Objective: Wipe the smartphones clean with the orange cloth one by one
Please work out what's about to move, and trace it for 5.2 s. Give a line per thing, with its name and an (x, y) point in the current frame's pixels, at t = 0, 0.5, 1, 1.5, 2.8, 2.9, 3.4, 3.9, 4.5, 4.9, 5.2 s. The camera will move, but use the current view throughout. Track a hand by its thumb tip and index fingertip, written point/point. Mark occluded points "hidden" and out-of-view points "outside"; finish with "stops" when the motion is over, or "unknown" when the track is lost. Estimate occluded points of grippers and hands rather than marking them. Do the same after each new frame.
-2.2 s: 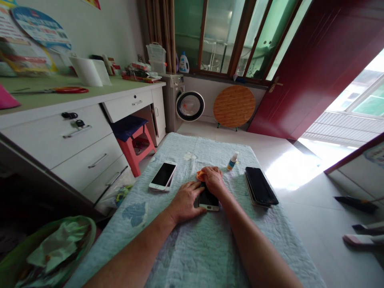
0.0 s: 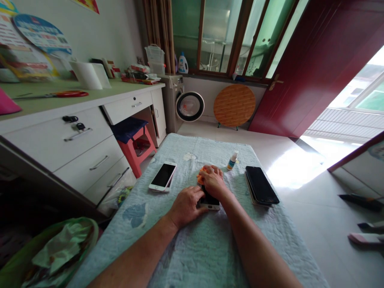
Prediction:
orange cloth: (202, 176) (204, 189) (206, 185) (206, 175) (216, 200) (214, 199) (214, 187) (210, 199) stops
white-framed smartphone: (209, 195) (211, 190) (210, 195) (212, 193) (210, 187) (209, 186) (208, 186) stops
left hand: (212, 210)/(206, 201) (208, 208)/(199, 174) (209, 208)/(201, 176) (213, 209)/(210, 191) (215, 206)/(207, 190) (213, 203)/(206, 189) (203, 196)/(204, 187) stops
right hand: (201, 179)/(198, 176) (201, 195)/(199, 195) (205, 188)/(200, 186) (208, 173)/(205, 173) (220, 198)/(216, 195) (216, 198)/(213, 198) (219, 189)/(214, 186) (213, 203)/(211, 199) (206, 203)/(207, 198) (217, 204)/(213, 200) (210, 203)/(209, 197)

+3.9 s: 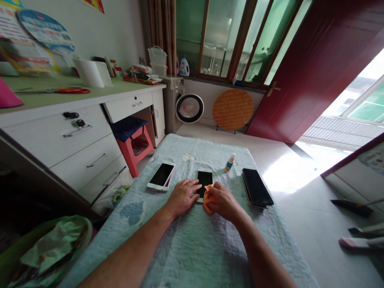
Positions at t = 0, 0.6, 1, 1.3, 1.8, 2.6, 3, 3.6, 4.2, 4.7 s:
orange cloth: (207, 199) (202, 198) (207, 197) (205, 198) (200, 197) (207, 197) (200, 196) (209, 198) (208, 184) (201, 186)
left hand: (198, 196)/(202, 186) (200, 195)/(203, 187) (199, 196)/(203, 187) (199, 196)/(203, 187) (200, 195)/(202, 187) (198, 196)/(203, 187) (200, 196)/(203, 187) (198, 196)/(202, 187) (200, 197)/(201, 185) (203, 203)/(202, 185)
right hand: (210, 203)/(209, 199) (203, 203)/(204, 198) (214, 204)/(210, 200) (207, 203)/(206, 197) (200, 202)/(204, 196) (210, 203)/(209, 196) (198, 202)/(203, 193) (214, 203)/(212, 199) (213, 193)/(206, 189) (199, 197)/(193, 198)

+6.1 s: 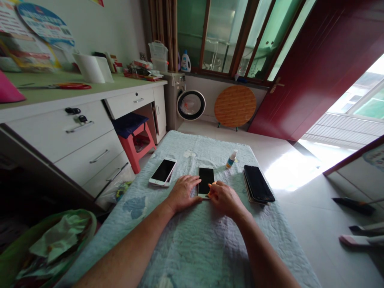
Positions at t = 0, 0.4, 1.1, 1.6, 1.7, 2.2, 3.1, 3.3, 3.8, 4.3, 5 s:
orange cloth: (211, 189) (204, 183) (203, 178) (212, 170) (212, 171) (209, 172) (207, 171) (211, 170) (204, 172) (203, 167) (204, 165)
right hand: (212, 194)/(210, 197) (203, 190)/(199, 193) (201, 188)/(195, 188) (210, 181)/(204, 178) (208, 185)/(203, 178) (204, 187)/(201, 179) (202, 185)/(200, 177) (204, 183)/(204, 174) (198, 187)/(196, 183) (198, 178)/(196, 177) (200, 175)/(197, 175)

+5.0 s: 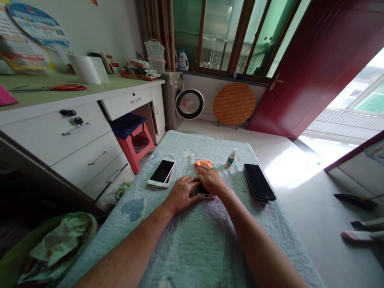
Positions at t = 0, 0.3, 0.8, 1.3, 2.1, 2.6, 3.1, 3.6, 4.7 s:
orange cloth: (203, 165) (200, 167) (199, 163) (200, 162) (203, 162) (211, 162) (206, 167) (209, 165) (210, 177)
right hand: (199, 174)/(196, 175) (197, 180)/(195, 183) (196, 171)/(192, 170) (197, 170)/(193, 167) (202, 165)/(199, 163) (210, 167)/(208, 165) (203, 178)/(199, 173) (206, 173)/(202, 169) (209, 181)/(207, 182)

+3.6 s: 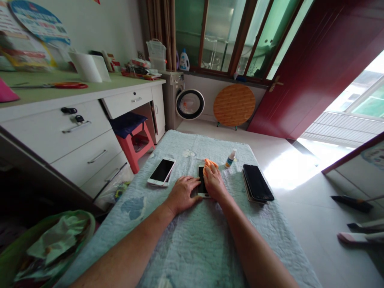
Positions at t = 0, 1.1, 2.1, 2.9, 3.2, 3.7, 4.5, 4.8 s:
orange cloth: (209, 165) (210, 177) (210, 179) (207, 193) (206, 195) (207, 180) (205, 180) (206, 176)
right hand: (205, 173)/(202, 169) (209, 181)/(207, 181) (208, 188)/(206, 184) (209, 189)/(209, 192) (208, 189)/(207, 193) (205, 185)/(204, 187) (202, 188)/(200, 188) (205, 182)/(202, 181)

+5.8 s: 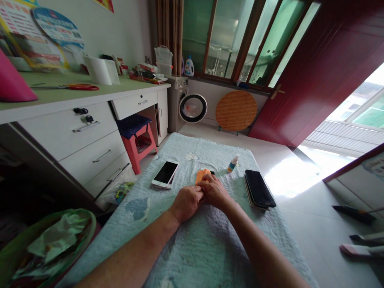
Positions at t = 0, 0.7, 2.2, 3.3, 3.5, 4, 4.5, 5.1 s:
orange cloth: (203, 175) (200, 170) (215, 192) (205, 195) (208, 194) (219, 193) (217, 199) (215, 196)
white-framed smartphone: (208, 184) (208, 187) (208, 185) (208, 182) (208, 183) (208, 185) (207, 183) (200, 178)
left hand: (207, 197)/(204, 199) (207, 200)/(202, 201) (206, 200)/(206, 192) (197, 196)/(207, 190) (195, 196)/(207, 190) (202, 203)/(206, 190) (208, 201)/(206, 187) (199, 189)/(197, 173)
right hand: (201, 191)/(196, 187) (201, 179)/(197, 180) (216, 190)/(212, 190) (203, 199)/(203, 194) (207, 200)/(206, 197) (221, 201)/(217, 197) (215, 190)/(217, 186) (214, 189)/(215, 187)

